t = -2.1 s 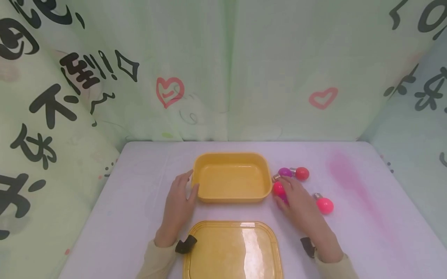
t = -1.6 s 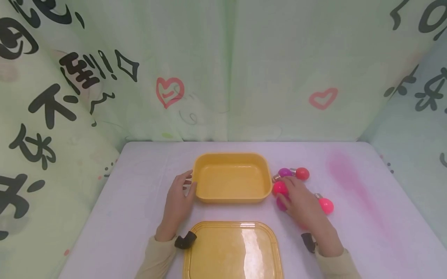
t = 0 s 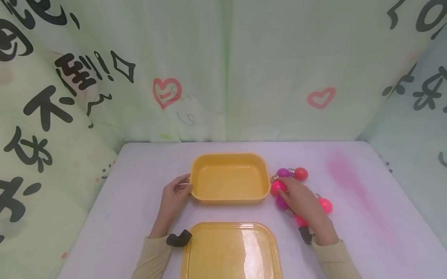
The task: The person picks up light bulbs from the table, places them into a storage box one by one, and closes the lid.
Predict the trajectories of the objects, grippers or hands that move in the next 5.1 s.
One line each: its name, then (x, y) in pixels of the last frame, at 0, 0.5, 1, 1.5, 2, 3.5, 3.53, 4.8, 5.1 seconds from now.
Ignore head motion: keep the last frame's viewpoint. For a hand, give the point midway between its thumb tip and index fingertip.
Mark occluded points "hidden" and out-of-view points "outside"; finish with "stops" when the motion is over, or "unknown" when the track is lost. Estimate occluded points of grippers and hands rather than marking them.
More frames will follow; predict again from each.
pink light bulb: (279, 188) (279, 185) (279, 180) (273, 175) (261, 174) (238, 184) (238, 184) (242, 193) (242, 193)
right hand: (280, 186) (281, 183) (282, 179) (278, 174) (267, 174) (243, 182) (243, 182) (250, 178) (258, 177)

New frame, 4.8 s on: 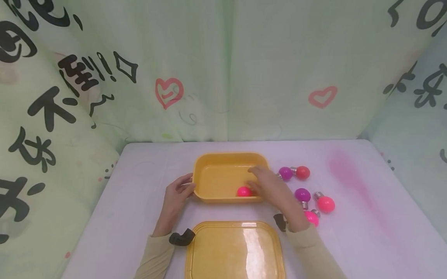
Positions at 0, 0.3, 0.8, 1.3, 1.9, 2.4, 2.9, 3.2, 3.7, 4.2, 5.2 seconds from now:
purple light bulb: (302, 196) (302, 196) (302, 196) (302, 196) (302, 196) (300, 192) (296, 185) (291, 180) (283, 177) (270, 173) (251, 173)
right hand: (253, 177) (260, 176) (277, 177) (292, 182) (298, 189) (298, 193) (294, 185) (290, 181) (281, 179) (270, 174) (252, 174)

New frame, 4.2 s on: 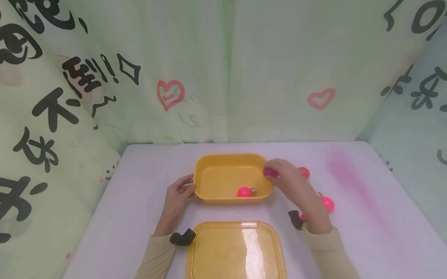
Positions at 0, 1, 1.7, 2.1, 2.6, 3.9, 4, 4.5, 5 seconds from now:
purple light bulb: (271, 172) (252, 172) (248, 177) (247, 178) (248, 177) (254, 174) stops
right hand: (270, 175) (252, 175) (249, 180) (249, 181) (249, 180) (275, 174) (277, 173) (284, 175) (284, 175)

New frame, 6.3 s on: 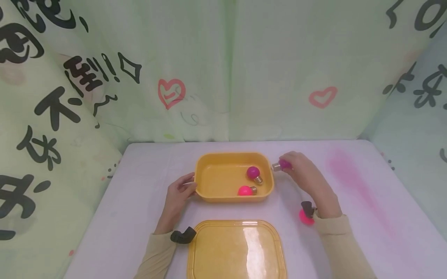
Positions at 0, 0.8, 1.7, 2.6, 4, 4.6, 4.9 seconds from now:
purple light bulb: (284, 164) (264, 166) (244, 175) (232, 181) (231, 187) stops
right hand: (286, 167) (267, 170) (247, 177) (237, 182) (241, 179) (253, 180) (259, 181)

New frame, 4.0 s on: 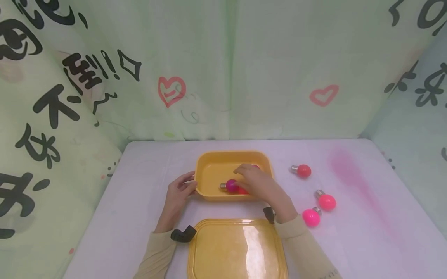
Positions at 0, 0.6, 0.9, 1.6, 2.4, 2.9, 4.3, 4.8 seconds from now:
coral-red light bulb: (327, 201) (327, 201) (327, 201) (327, 201) (327, 201) (327, 201) (319, 191) (309, 185)
right hand: (241, 178) (254, 179) (259, 180) (285, 182) (304, 185) (315, 191) (314, 191) (301, 183)

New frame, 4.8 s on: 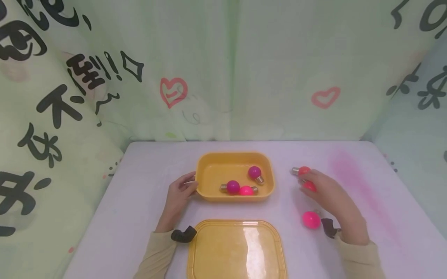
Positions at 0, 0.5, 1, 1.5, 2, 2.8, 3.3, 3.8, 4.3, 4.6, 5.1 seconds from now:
coral-red light bulb: (309, 186) (297, 182) (284, 176) (270, 175) (257, 177) (249, 178) (247, 178) (249, 178) stops
right hand: (302, 185) (292, 182) (278, 177) (266, 175) (255, 177) (247, 180) (247, 180) (247, 179) (258, 180) (264, 182) (282, 185)

